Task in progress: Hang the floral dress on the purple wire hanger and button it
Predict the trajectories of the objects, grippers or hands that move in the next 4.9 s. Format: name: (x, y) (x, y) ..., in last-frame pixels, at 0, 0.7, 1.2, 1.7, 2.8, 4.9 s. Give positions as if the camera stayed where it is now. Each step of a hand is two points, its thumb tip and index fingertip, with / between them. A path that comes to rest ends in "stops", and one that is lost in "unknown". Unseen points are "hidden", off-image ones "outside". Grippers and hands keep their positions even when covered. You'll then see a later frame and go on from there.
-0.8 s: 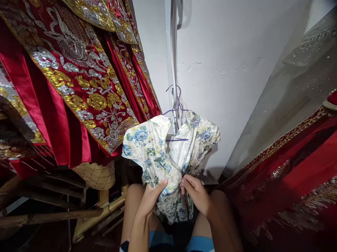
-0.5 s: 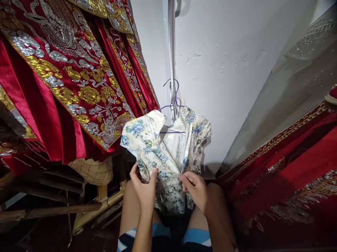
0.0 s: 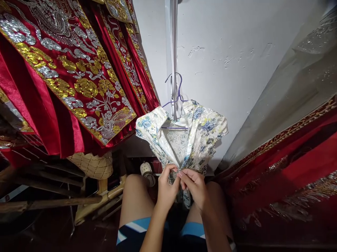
floral dress: (180, 148) (173, 147) (174, 145) (180, 143) (173, 184) (176, 154)
left hand: (177, 174)/(178, 172) (174, 172)/(174, 176) (177, 113)/(178, 114) (134, 130)/(137, 132) (173, 168)/(178, 166) (144, 114)/(144, 118)
right hand: (179, 172)/(177, 181) (178, 109)/(176, 115) (179, 116)/(180, 122) (181, 143)/(181, 149) (176, 156)/(176, 157) unknown

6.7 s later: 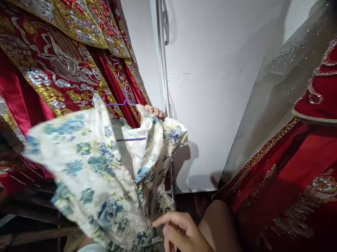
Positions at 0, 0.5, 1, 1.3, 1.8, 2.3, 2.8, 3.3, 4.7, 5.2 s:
floral dress: hidden (161, 180) (163, 173) (159, 170) (169, 162) (171, 162) (169, 166) (169, 165) (166, 160) (174, 183)
right hand: (160, 228)/(149, 227) (171, 210)/(163, 217) (178, 188)/(178, 201) (175, 184)/(177, 199) (170, 189)/(172, 204) (176, 186)/(183, 198) (174, 158)/(179, 165) (169, 135)/(171, 140) (177, 166)/(178, 175) (186, 187)/(191, 200)

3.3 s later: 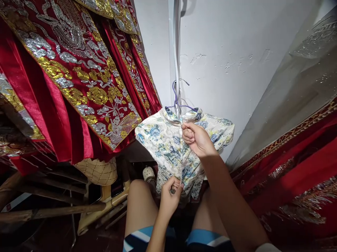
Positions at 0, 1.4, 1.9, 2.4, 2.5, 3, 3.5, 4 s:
floral dress: (181, 153) (177, 148) (185, 170) (183, 175) (189, 181) (176, 174) (180, 161) (178, 166)
right hand: (183, 121)/(185, 127) (189, 154)/(190, 162) (195, 175)/(200, 186) (195, 159)/(187, 174) (191, 157)/(186, 169) (194, 131)/(187, 125) (207, 133)/(207, 137) (206, 142)/(197, 133)

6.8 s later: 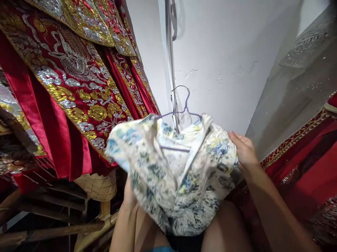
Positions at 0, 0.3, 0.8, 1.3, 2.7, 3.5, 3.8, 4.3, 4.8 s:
floral dress: (176, 178) (176, 172) (173, 172) (171, 171) (178, 166) (183, 164) stops
purple wire hanger: (182, 125) (170, 125) (176, 129) stops
left hand: (138, 163)/(159, 163) (161, 183)/(158, 176) (170, 190)/(166, 180) (163, 188)/(150, 181) (183, 192)/(185, 193) (184, 194)/(184, 198) (185, 196)/(184, 198) (188, 197)/(189, 200) (186, 188)/(186, 190)
right hand: (227, 132)/(220, 136) (217, 130)/(210, 134) (200, 182)/(199, 187) (183, 187)/(185, 204) (183, 189)/(177, 195) (181, 161)/(174, 162) (181, 154)/(174, 154) (183, 137)/(177, 140) (187, 130)/(180, 133)

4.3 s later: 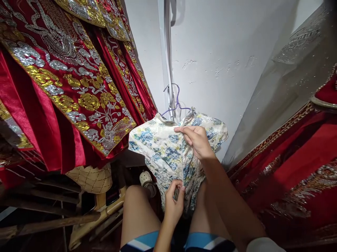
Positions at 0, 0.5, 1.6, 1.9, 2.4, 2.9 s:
floral dress: (177, 154) (179, 155) (184, 150) (186, 168) (169, 205) (178, 199)
left hand: (183, 186)/(183, 189) (181, 179)/(181, 181) (140, 150)/(140, 153) (153, 164)/(154, 165) (193, 176)/(197, 185) (176, 174)/(173, 163)
right hand: (180, 130)/(174, 132) (184, 122)/(177, 126) (184, 158)/(181, 165) (200, 169)/(199, 177) (191, 174)/(181, 179) (177, 185)/(176, 184)

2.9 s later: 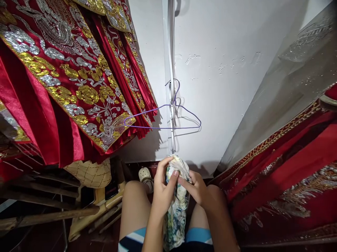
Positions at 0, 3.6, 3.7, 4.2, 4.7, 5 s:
floral dress: (177, 196) (177, 184) (138, 175) (159, 166) (170, 161) (165, 162)
right hand: (176, 182)/(175, 181) (215, 219)/(185, 164) (205, 194)/(191, 150) (192, 193)/(181, 191) (181, 168)/(180, 179) (181, 169)/(184, 179)

